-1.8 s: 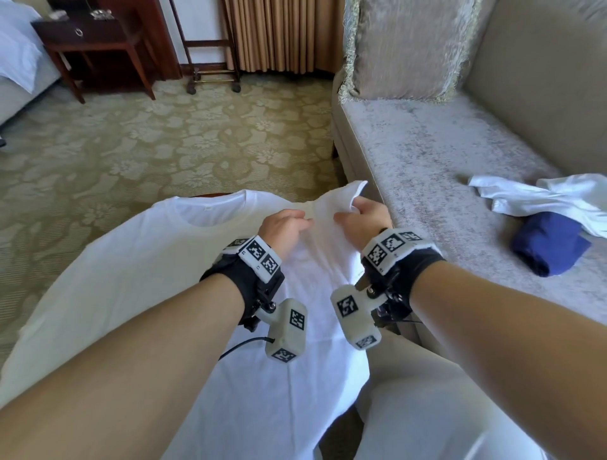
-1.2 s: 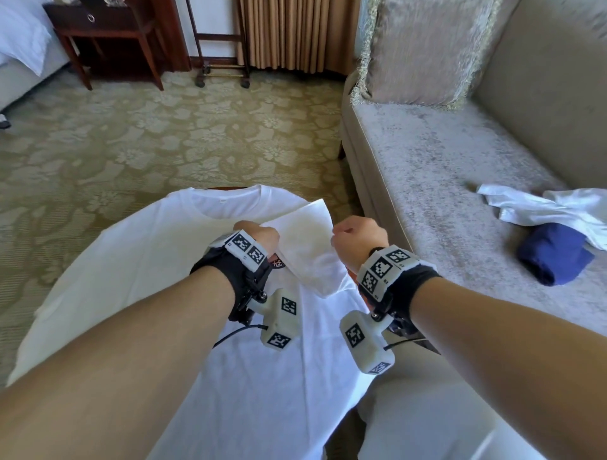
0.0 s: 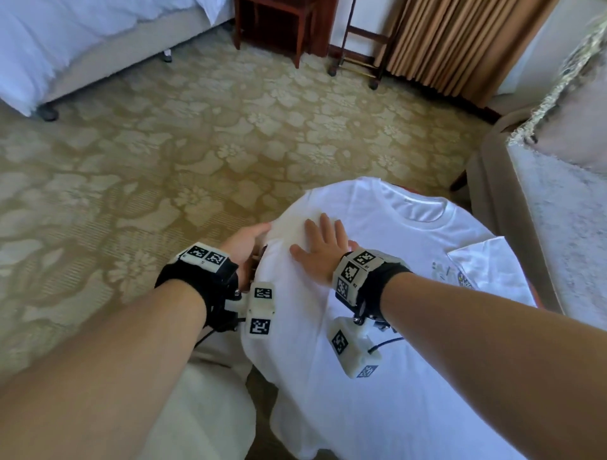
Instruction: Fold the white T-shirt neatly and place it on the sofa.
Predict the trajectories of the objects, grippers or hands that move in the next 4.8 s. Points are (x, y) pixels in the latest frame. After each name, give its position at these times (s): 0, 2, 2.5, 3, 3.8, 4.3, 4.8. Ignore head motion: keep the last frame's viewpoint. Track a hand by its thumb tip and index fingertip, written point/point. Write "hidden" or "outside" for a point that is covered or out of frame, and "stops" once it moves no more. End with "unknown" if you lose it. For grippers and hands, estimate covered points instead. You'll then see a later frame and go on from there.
white T-shirt: (375, 318) (364, 317) (375, 309) (385, 303) hidden hidden (431, 397)
left hand: (275, 226)/(283, 245) (322, 209)/(317, 213) unknown
right hand: (291, 246)/(308, 220) (428, 235)/(438, 227) unknown

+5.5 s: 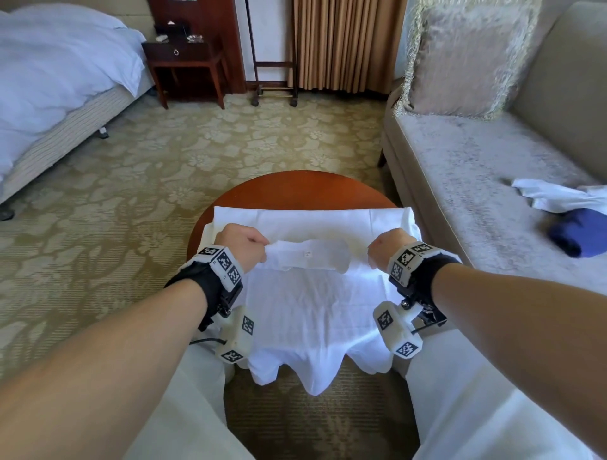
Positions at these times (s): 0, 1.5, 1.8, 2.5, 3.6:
white T-shirt: (313, 289) (304, 283) (304, 288) (301, 277) (304, 270)
left hand: (258, 255)/(269, 248) (215, 207)/(214, 203) (225, 209)/(216, 216) (222, 197)/(211, 201) (224, 221)/(204, 226)
right hand: (372, 251)/(371, 249) (391, 211)/(413, 209) unknown

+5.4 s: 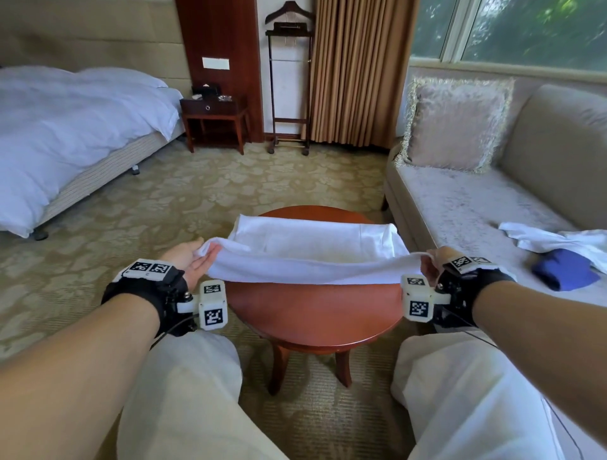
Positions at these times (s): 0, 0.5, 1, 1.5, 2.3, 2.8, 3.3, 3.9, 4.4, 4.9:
white T-shirt: hidden (312, 247) (313, 242) (316, 251) (315, 248) (317, 245) (313, 242) (304, 247) (300, 255) (308, 277)

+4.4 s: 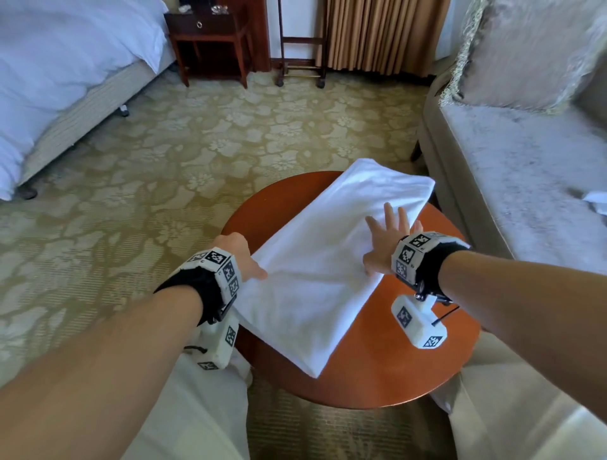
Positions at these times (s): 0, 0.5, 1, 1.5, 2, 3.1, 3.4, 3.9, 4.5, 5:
white T-shirt: (322, 256) (336, 298) (348, 332) (371, 352) (378, 313) (347, 256) (345, 249) (340, 250) (334, 256) (341, 249)
left hand: (270, 275)/(242, 269) (290, 368)/(258, 349) (302, 409)/(282, 404) (292, 331)/(296, 330) (316, 296)/(309, 268) (313, 208)/(303, 216) (304, 195)/(293, 202) (302, 195)/(290, 211) (324, 222)/(319, 200) (299, 220)/(276, 200)
right hand: (363, 268)/(367, 214) (371, 326)/(407, 282) (420, 427)/(415, 418) (469, 381)/(479, 403) (467, 309)/(458, 298) (382, 218)/(389, 220) (388, 198)/(393, 204) (379, 202)/(395, 207) (335, 246)/(350, 208) (371, 230)/(385, 215)

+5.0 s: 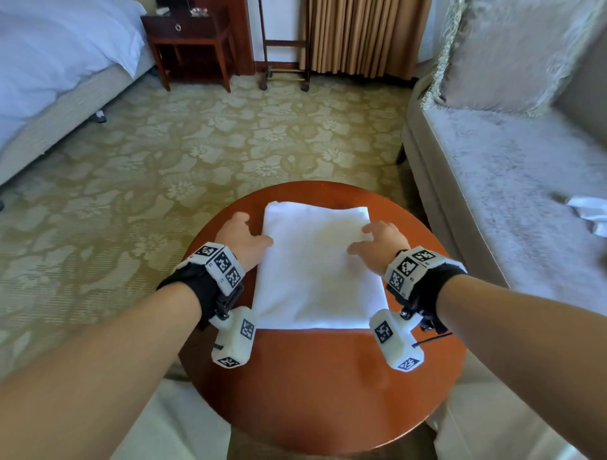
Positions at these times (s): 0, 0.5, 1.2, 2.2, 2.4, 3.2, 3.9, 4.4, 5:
white T-shirt: (316, 267) (320, 292) (323, 331) (322, 300) (322, 295) (326, 293) (348, 309) (371, 361) outside
left hand: (269, 238)/(245, 215) (267, 324)/(251, 326) (253, 329)/(257, 323) (264, 276)/(263, 286) (267, 262)/(258, 280) (326, 281)/(312, 252) (320, 303)/(310, 303) (349, 355)/(321, 354) outside/(579, 334)
right hand: (348, 246)/(363, 229) (367, 342)/(381, 341) (392, 363)/(387, 353) (383, 288)/(389, 313) (382, 281)/(393, 306) (335, 285)/(347, 252) (376, 295)/(430, 289) (409, 350)/(424, 339) outside

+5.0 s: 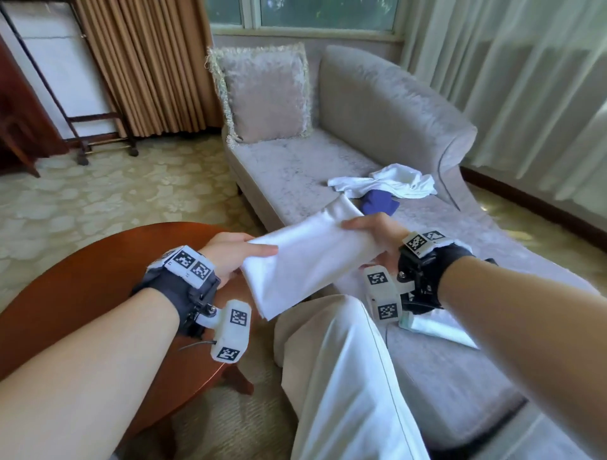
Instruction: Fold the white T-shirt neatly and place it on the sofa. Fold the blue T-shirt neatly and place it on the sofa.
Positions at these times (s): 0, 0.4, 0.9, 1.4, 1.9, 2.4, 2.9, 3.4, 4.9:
white T-shirt: (311, 256) (430, 244) (470, 249) (461, 262) (461, 263) (455, 269) (449, 273) (449, 273) hidden
blue T-shirt: (379, 202) (379, 202) (379, 202) (379, 202) (379, 202) (379, 202) (379, 202) (379, 202) (137, 217)
left hand: (279, 251)/(268, 250) (391, 222)/(385, 225) (436, 227)/(432, 226) (432, 242)/(427, 244) (460, 267)/(455, 241) (456, 275)/(446, 258) (382, 186)/(384, 201) (354, 195)/(360, 212) (44, 59)/(45, 85)
right hand: (335, 227)/(346, 239) (470, 231)/(479, 236) (507, 248)/(515, 257) (499, 262)/(506, 270) (463, 261)/(482, 245) (455, 270)/(477, 254) (401, 216)/(413, 218) (365, 221)/(368, 221) (92, 112)/(106, 118)

